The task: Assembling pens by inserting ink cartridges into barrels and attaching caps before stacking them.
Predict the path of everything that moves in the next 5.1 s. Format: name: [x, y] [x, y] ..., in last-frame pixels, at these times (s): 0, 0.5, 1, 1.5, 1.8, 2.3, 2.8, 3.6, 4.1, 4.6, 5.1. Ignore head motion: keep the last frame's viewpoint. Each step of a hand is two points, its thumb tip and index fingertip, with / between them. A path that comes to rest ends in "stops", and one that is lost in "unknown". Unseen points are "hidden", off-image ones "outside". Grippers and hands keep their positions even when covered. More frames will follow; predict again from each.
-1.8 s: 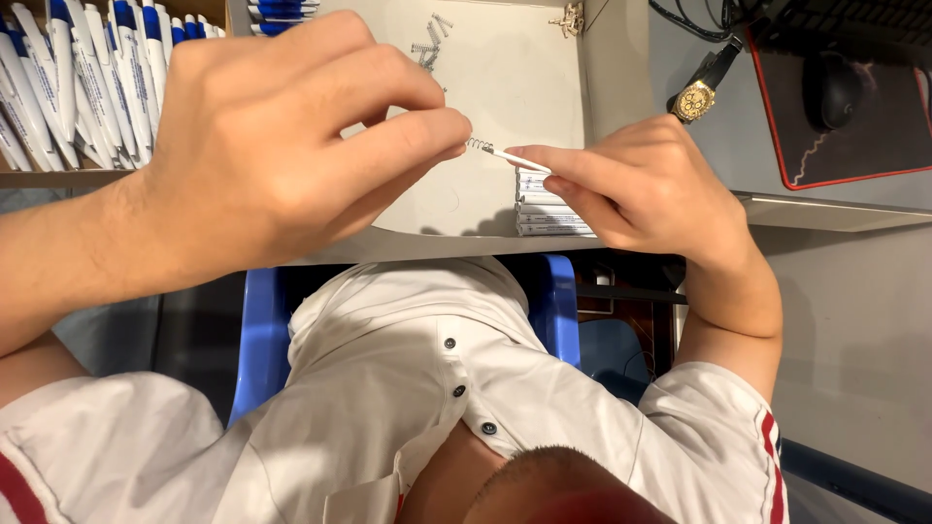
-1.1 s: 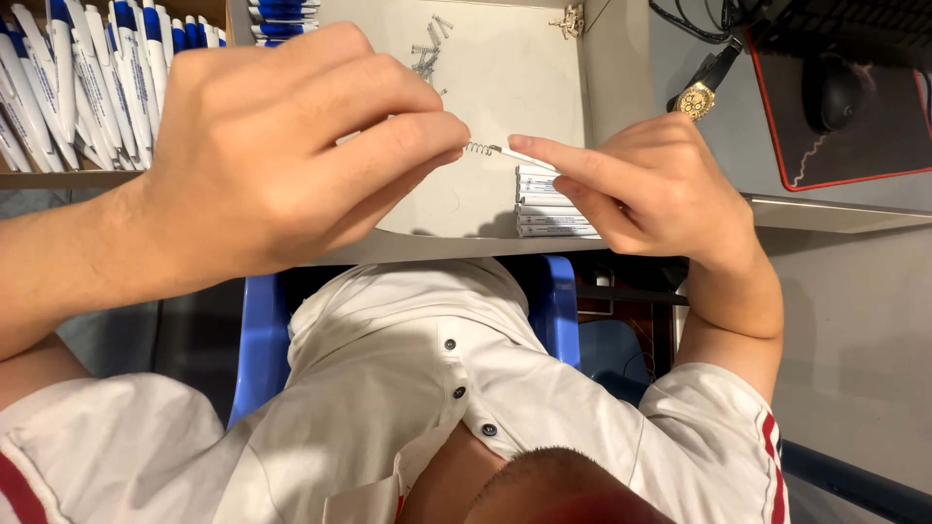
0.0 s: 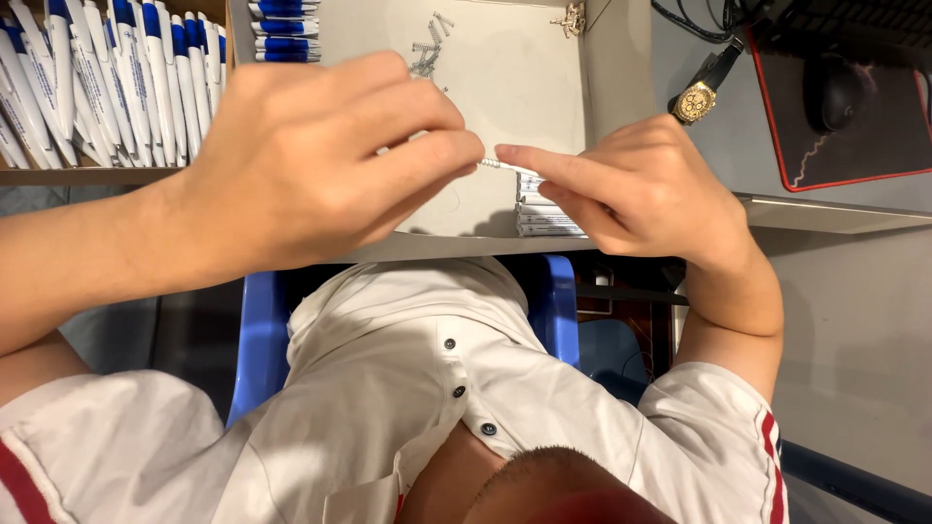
small metal spring: [492, 163] [491, 167] [490, 171] [466, 146] [455, 150] [449, 156] [450, 147] [469, 149] [473, 163] [468, 156] [468, 169]
thin white ink cartridge: [521, 170] [512, 194] [479, 170] [451, 151] [441, 152] [439, 156] [439, 147] [454, 150] [463, 163] [456, 156] [462, 169]
white pen barrel: hidden hidden hidden [560, 168] [560, 168] [543, 169] [528, 149] [540, 144] [506, 169] stops
left hand: [447, 109]/[451, 145] [494, 199]/[509, 194] [484, 172]/[483, 170] [443, 149]/[427, 143] [436, 147]/[400, 147] [433, 148]/[394, 151] [433, 142]/[402, 146] [448, 135]/[421, 143] [459, 140]/[424, 151] [454, 135]/[410, 148] [470, 154]/[424, 152]
right hand: [554, 165]/[509, 155] [516, 184]/[498, 170] [501, 199]/[517, 177] [550, 121]/[535, 112] [544, 148]/[541, 140] [540, 170]/[545, 159] [536, 150]/[539, 152] [539, 147]/[517, 131] [508, 164]/[478, 149] [519, 158]/[488, 147] [498, 174]/[488, 161]

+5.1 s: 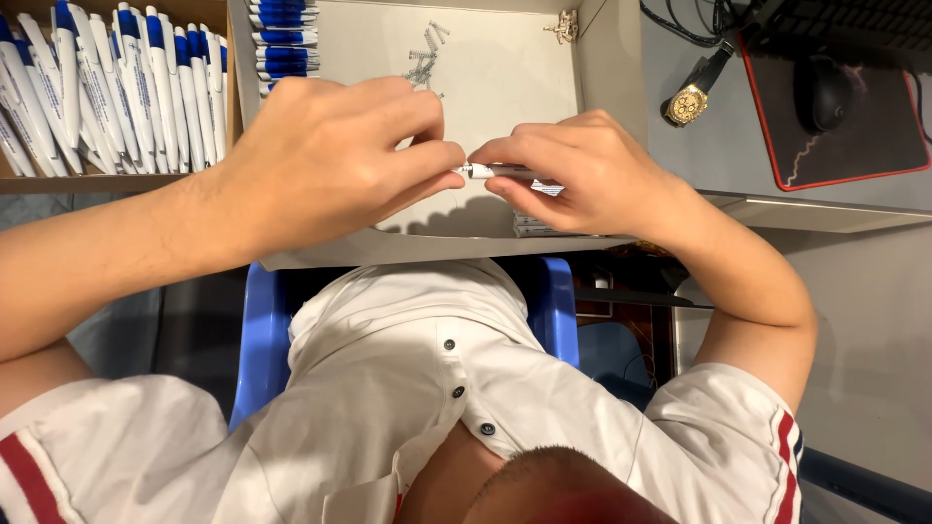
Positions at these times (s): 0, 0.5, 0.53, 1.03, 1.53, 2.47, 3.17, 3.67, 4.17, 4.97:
left hand: [463, 155]/[418, 154] [472, 169]/[436, 160] [471, 168]/[435, 161] [463, 171]/[430, 165] [458, 168]/[430, 162] [450, 162]/[422, 170] [447, 164]/[420, 179] [448, 169]/[422, 180] [462, 183]/[429, 181] [470, 196]/[439, 192]
right hand: [491, 175]/[482, 163] [488, 180]/[488, 168] [488, 179]/[489, 168] [479, 193]/[508, 183] [482, 186]/[494, 169] [580, 8]/[578, 32] [584, 25]/[577, 46] [585, 26]/[576, 50] [511, 40]/[526, 37] [473, 194]/[479, 188]

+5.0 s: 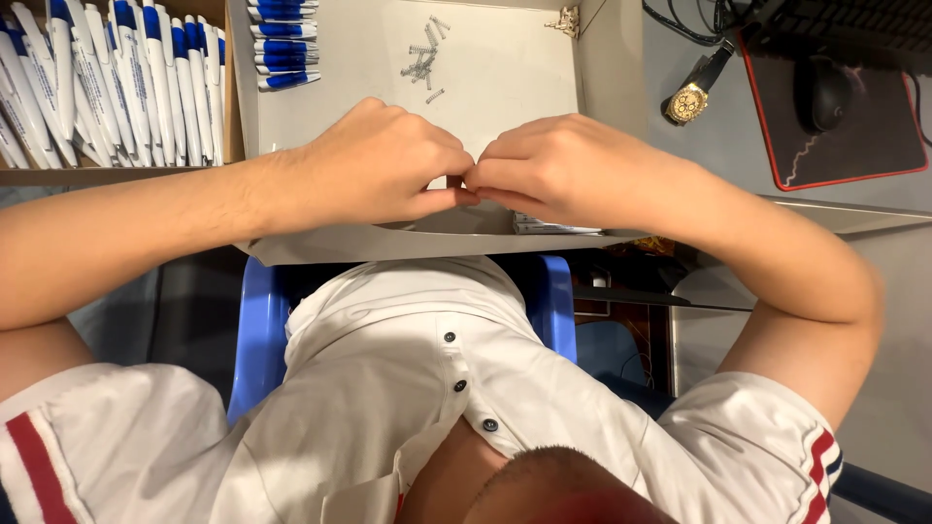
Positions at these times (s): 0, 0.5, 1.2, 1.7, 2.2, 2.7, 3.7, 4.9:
blue pen cap with white clip: [287, 80] [287, 80] [287, 80] hidden hidden hidden hidden [416, 125]
left hand: [473, 193]/[442, 189] [462, 194]/[446, 194] [445, 206]/[424, 184] [316, 117]/[309, 124] [330, 174]/[299, 139] [279, 124]/[282, 148] [262, 85]/[275, 109] [402, 112]/[386, 119]
right hand: [477, 191]/[483, 185] [480, 187]/[480, 190] [483, 180]/[483, 182] [477, 192]/[465, 179] [472, 200]/[468, 188] [473, 197]/[482, 187] [469, 206]/[445, 187] [493, 153]/[462, 144]

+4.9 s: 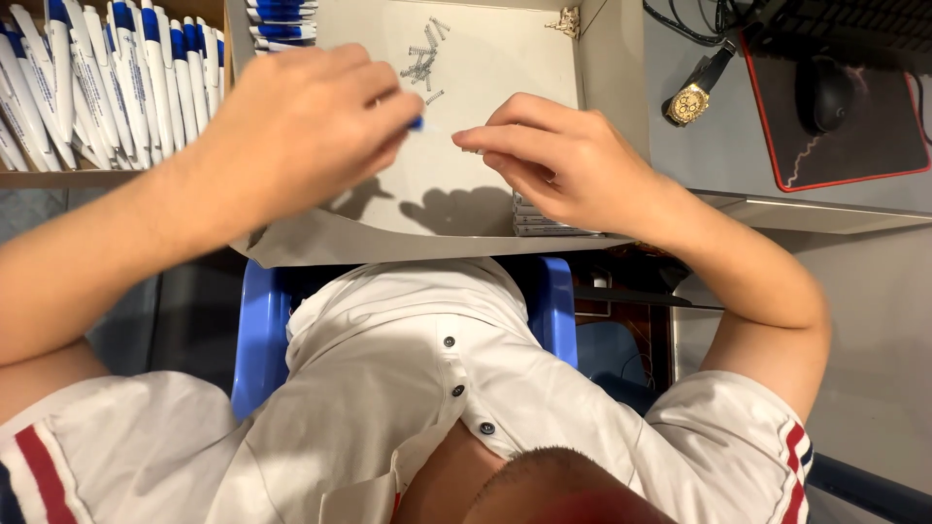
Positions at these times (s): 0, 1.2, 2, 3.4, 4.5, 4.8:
blue pen cap with white clip: [414, 122] [457, 158] [457, 161] [413, 158] stops
left hand: [400, 110]/[383, 117] [454, 166]/[443, 148] [449, 163]/[461, 157] [438, 165]/[441, 141] [428, 155]/[432, 162] [431, 156]/[438, 152]
right hand: [491, 151]/[460, 141] [476, 154]/[476, 156] [470, 191]/[492, 143] [567, 140]/[551, 166] [551, 156]/[550, 146] [549, 152]/[547, 142]

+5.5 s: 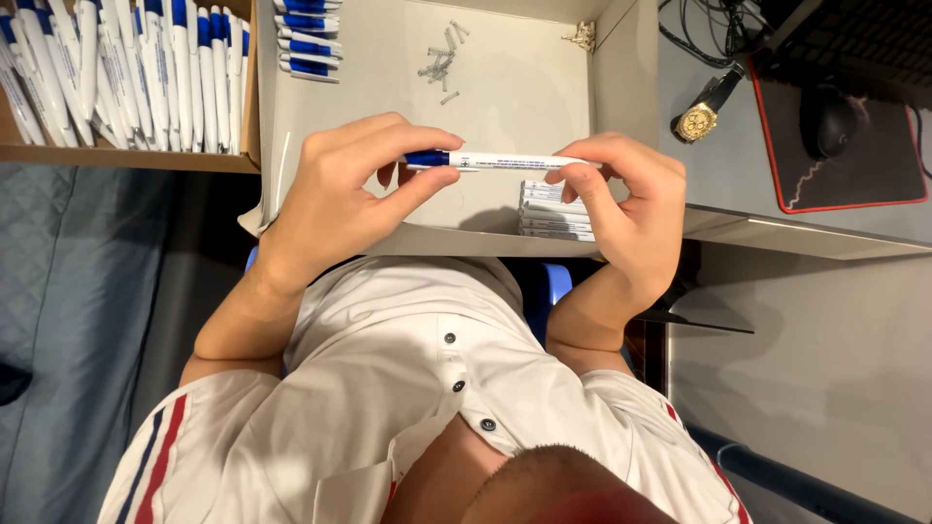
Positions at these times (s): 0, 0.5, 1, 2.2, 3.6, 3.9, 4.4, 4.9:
blue pen cap with white clip: [427, 157] [428, 160] [428, 156] [430, 154] [437, 154] [449, 151] [432, 150] [428, 149]
left hand: [455, 169]/[455, 151] [460, 175]/[458, 153] [451, 159]/[457, 158] [461, 169]/[462, 150] [431, 141]/[453, 139] [436, 144]/[459, 144] [452, 158]/[461, 139] [456, 160]/[453, 140]
right hand: [570, 156]/[558, 169] [589, 159]/[590, 221] [555, 165]/[562, 149] [570, 158]/[558, 186] [558, 162]/[552, 159] [567, 161]/[554, 182] [572, 160]/[564, 196] [581, 164]/[572, 212]

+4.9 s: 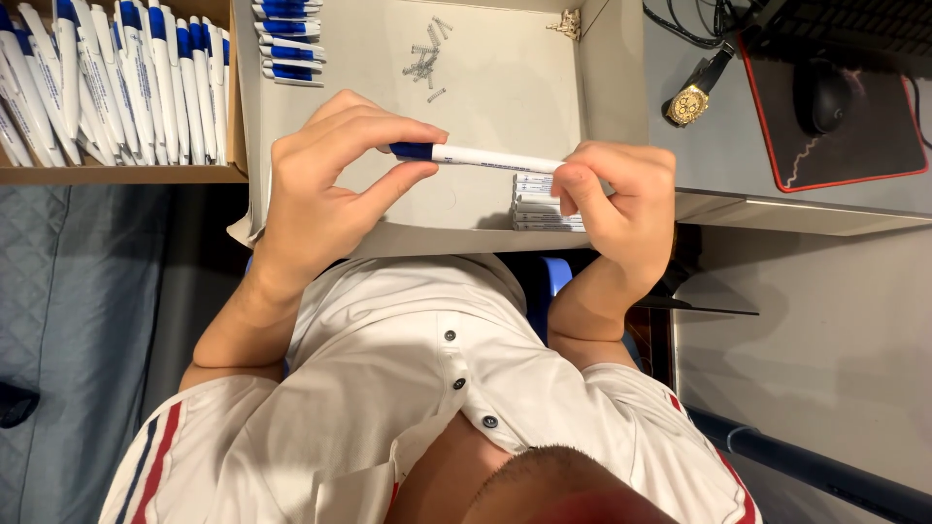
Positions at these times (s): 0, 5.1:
right hand: [568, 156]/[563, 205] [796, 364]/[708, 346]

